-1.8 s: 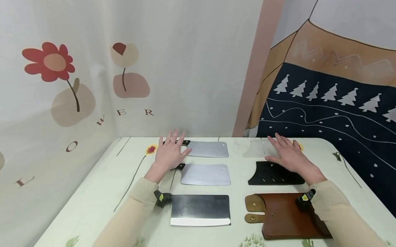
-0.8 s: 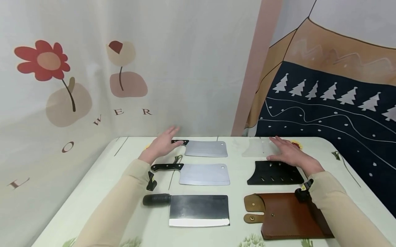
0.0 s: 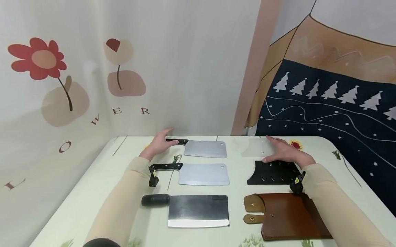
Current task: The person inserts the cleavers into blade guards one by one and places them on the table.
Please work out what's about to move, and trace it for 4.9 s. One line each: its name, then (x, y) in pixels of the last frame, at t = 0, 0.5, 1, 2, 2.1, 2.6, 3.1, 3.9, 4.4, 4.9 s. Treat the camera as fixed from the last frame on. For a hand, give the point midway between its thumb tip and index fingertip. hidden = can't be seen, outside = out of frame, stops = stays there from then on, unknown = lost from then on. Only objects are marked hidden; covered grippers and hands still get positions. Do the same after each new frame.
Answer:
steel cleaver with black riveted handle: (197, 148) (198, 148) (200, 148) (202, 148) (202, 148) (201, 147) (200, 145) (202, 139) stops
translucent white blade guard: (260, 147) (260, 147) (260, 147) (258, 147) (258, 147) (259, 147) (259, 148) (253, 150) stops
left hand: (169, 135) (167, 138) (168, 139) (167, 144) (168, 144) (170, 144) (169, 142) stops
right hand: (260, 148) (259, 148) (258, 148) (257, 149) (257, 149) (257, 150) (257, 148) (250, 151) stops

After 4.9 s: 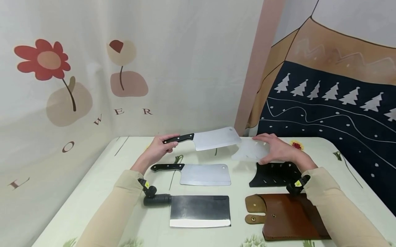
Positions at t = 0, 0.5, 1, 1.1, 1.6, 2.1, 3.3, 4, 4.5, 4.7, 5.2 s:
steel cleaver with black riveted handle: (206, 140) (206, 139) (204, 147) (204, 146) (202, 150) (201, 150) (199, 151) (201, 152) (203, 150) stops
translucent white blade guard: (253, 150) (252, 147) (253, 147) (253, 147) (252, 149) (250, 151) (249, 152) (246, 153) stops
left hand: (173, 140) (172, 141) (171, 146) (170, 146) (169, 149) (172, 148) (169, 148) (170, 148) (173, 147) stops

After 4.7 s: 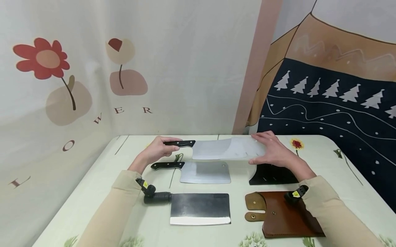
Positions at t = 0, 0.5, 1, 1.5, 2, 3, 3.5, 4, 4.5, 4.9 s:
steel cleaver with black riveted handle: (205, 148) (205, 149) (211, 147) (215, 146) (220, 149) (227, 147) (223, 146) stops
translucent white blade guard: (245, 149) (245, 150) (241, 149) (238, 149) (234, 153) (238, 149) (233, 148) (230, 146) (231, 145) (235, 145)
left hand: (174, 145) (175, 146) (180, 143) (185, 142) (191, 144) (193, 144) (186, 144) (184, 141) stops
right hand: (245, 148) (245, 150) (240, 148) (237, 148) (234, 152) (238, 149) (233, 148) (230, 146) (231, 146) (235, 145)

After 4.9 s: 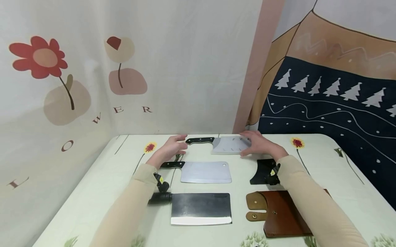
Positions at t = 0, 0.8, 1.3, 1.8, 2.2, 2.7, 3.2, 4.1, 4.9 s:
steel cleaver with black riveted handle: (194, 171) (194, 171) (194, 171) (194, 171) (194, 171) (194, 171) (195, 171) (196, 163) (198, 153)
black slotted blade guard: (265, 171) (265, 171) (265, 171) (280, 175) (278, 175) (277, 176) (280, 173) (272, 173) (261, 171)
left hand: (182, 140) (166, 148) (154, 157) (153, 161) (156, 166) (157, 165) (160, 165) (163, 160) (164, 154)
right hand: (235, 144) (262, 159) (271, 170) (271, 173) (271, 173) (271, 173) (272, 171) (264, 167) (254, 165)

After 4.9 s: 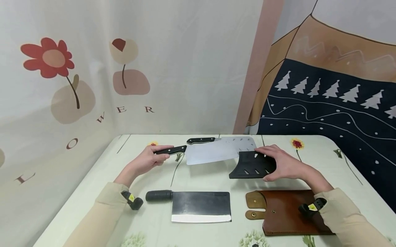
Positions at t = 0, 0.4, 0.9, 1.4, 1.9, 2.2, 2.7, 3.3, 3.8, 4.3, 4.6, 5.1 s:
steel cleaver with black riveted handle: (199, 152) (199, 152) (200, 153) (199, 151) (198, 152) (200, 159) (200, 161) (199, 167) (199, 166) (203, 161) (203, 163) (204, 164)
black slotted blade guard: (257, 165) (256, 165) (256, 164) (255, 158) (254, 158) (256, 157) (257, 161) (256, 168) (255, 168) (251, 161) (251, 163) (252, 164)
left hand: (166, 153) (167, 152) (167, 153) (166, 154) (165, 156) (166, 159) (167, 160) (167, 163) (169, 161) (172, 158) stops

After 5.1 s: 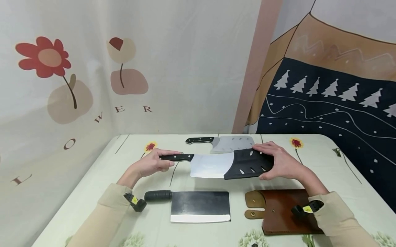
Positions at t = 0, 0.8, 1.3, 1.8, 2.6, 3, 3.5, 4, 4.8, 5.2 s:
steel cleaver with black riveted handle: (203, 164) (206, 162) (205, 163) (204, 164) (213, 163) (216, 162) (214, 161) (217, 163) stops
black slotted blade guard: (251, 163) (250, 161) (249, 163) (249, 163) (247, 164) (245, 163) (243, 162) (243, 163) (242, 166) (242, 166)
left hand: (172, 160) (174, 159) (174, 160) (173, 162) (181, 160) (186, 159) (186, 159) (189, 161) (193, 161) (194, 161)
right hand: (250, 162) (249, 161) (248, 163) (248, 163) (246, 163) (244, 161) (242, 161) (243, 162) stops

